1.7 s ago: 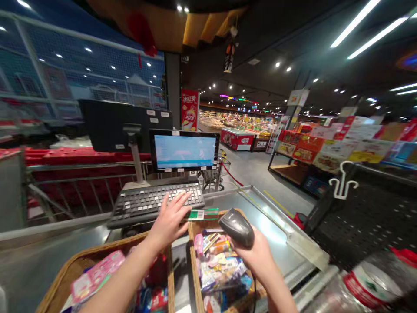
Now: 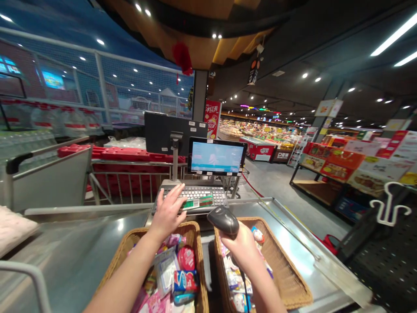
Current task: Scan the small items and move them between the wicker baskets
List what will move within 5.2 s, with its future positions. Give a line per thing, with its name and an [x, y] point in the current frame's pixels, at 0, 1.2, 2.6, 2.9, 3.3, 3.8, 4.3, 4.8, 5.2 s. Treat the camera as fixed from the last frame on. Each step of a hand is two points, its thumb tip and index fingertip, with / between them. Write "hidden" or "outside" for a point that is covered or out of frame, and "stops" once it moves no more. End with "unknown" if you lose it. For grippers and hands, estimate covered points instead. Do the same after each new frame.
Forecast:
black handheld barcode scanner: [223, 221] [205, 234] [291, 229] [292, 229] [290, 229] [279, 231] [261, 228] [237, 232] [221, 239]
flat green pack with barcode: [196, 203] [151, 296] hidden hidden hidden hidden hidden [143, 305] [143, 305]
orange tube with yellow cap: [240, 252] [240, 252] [240, 252] [245, 250] [228, 226] [219, 234] [212, 218] [195, 214] [184, 216]
left hand: [183, 209]/[188, 202] [133, 307]/[139, 287] unknown
right hand: [225, 234]/[223, 233] [205, 248]/[205, 245] [288, 236]/[287, 236] [289, 236]/[287, 234] [287, 237]/[285, 235] [275, 240]/[274, 237] [261, 240]/[259, 236] [242, 246]/[236, 239] [229, 254]/[221, 245]

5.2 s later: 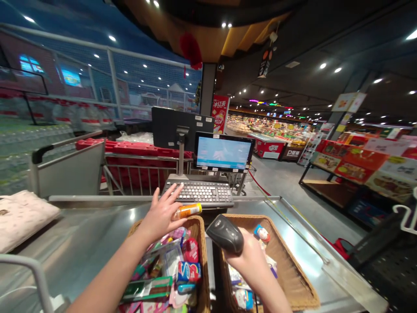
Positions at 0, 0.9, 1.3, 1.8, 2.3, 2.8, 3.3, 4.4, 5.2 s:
black handheld barcode scanner: [225, 235] [212, 238] [210, 239] [211, 241] [280, 242] [294, 236] [294, 233] [283, 228] [246, 223]
orange tube with yellow cap: [188, 210] [176, 221] [175, 256] outside [171, 309] stops
small white and pale yellow packet: hidden hidden hidden hidden hidden [250, 251] [247, 251] [244, 214] [214, 202]
left hand: [184, 218]/[181, 212] [171, 228]/[168, 222] [165, 268]/[164, 257] outside/[167, 294] [216, 255]/[219, 246] [248, 250]/[251, 248] [237, 268]/[249, 256] [235, 218]/[239, 214] [206, 207]/[207, 205]
right hand: [232, 251]/[225, 241] [217, 254]/[211, 247] [212, 255]/[209, 249] [213, 257]/[212, 252] [277, 253]/[276, 251] [294, 247]/[291, 243] [294, 243]/[291, 238] [280, 239]/[279, 235] [250, 237]/[247, 234]

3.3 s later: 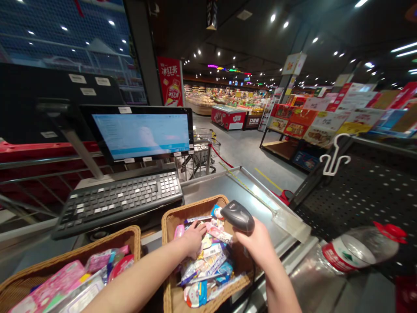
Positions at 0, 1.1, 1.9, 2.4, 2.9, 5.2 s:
black handheld barcode scanner: [238, 217] [221, 223] [168, 239] [148, 254] [135, 266] [250, 231]
small white and pale yellow packet: [205, 238] [178, 216] [120, 222] [98, 231] [81, 244] hidden
left hand: [194, 261]/[207, 242] [166, 226]/[173, 217] [105, 234]/[112, 227] [81, 243]/[91, 234] [62, 259]/[74, 249] [201, 245]/[203, 247]
right hand: [237, 230]/[235, 224] [217, 239]/[218, 232] [172, 259]/[168, 255] [152, 278]/[148, 278] [142, 290]/[136, 293] [248, 244]/[246, 238]

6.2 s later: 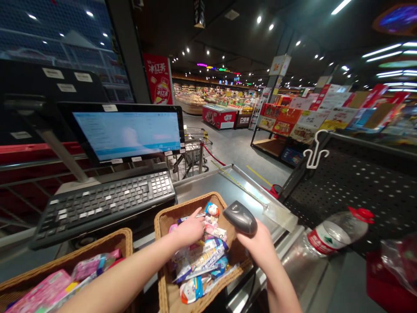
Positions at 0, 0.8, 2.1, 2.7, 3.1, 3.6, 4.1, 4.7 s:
black handheld barcode scanner: [240, 218] [238, 221] [133, 240] [112, 258] [107, 267] [101, 278] [156, 259] [228, 230]
yellow-headed lollipop: hidden [197, 218] [95, 219] [72, 230] [68, 254] [90, 299] hidden hidden
right hand: [239, 230]/[237, 225] [236, 234]/[235, 230] [139, 260]/[135, 255] [119, 279]/[113, 278] [113, 289]/[109, 283] [103, 304]/[101, 299] [153, 283]/[154, 279] [221, 247]/[225, 242]

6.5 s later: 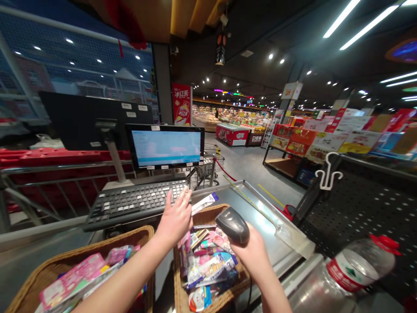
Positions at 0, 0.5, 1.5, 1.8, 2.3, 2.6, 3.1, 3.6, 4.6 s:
black handheld barcode scanner: [233, 225] [207, 225] [167, 239] [161, 244] [140, 256] [139, 260] [230, 246] [257, 235] [249, 227]
white stick pack with dark blue end: [205, 203] [183, 201] [146, 206] [137, 220] [117, 270] [109, 283] [103, 286] stops
left hand: [191, 215]/[192, 214] [162, 213]/[166, 212] [110, 221]/[114, 220] [96, 242]/[98, 242] [66, 302]/[77, 289] outside/[75, 298] [157, 274]/[162, 261] [230, 263]/[231, 249] [189, 259]/[195, 261]
right hand: [232, 238]/[231, 228] [207, 240]/[206, 225] [171, 255]/[166, 258] [164, 263]/[161, 260] [143, 277]/[140, 269] [140, 283]/[138, 275] [224, 262]/[227, 254] [254, 247]/[254, 242] [248, 238]/[245, 232]

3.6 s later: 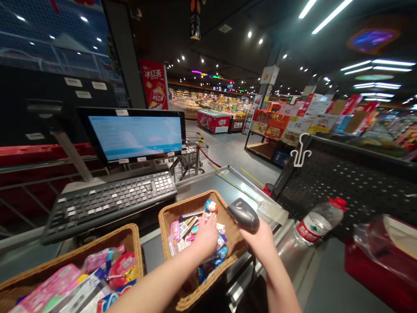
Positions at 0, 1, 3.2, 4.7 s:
black handheld barcode scanner: [244, 215] [235, 208] [239, 210] [140, 232]
white stick pack with colorful print: hidden [215, 224] hidden [32, 235]
left hand: [219, 243]/[220, 231] [179, 248]/[186, 248] unknown
right hand: [241, 226]/[241, 221] [235, 219]/[232, 214] [236, 220]/[235, 215] [142, 248]/[141, 243]

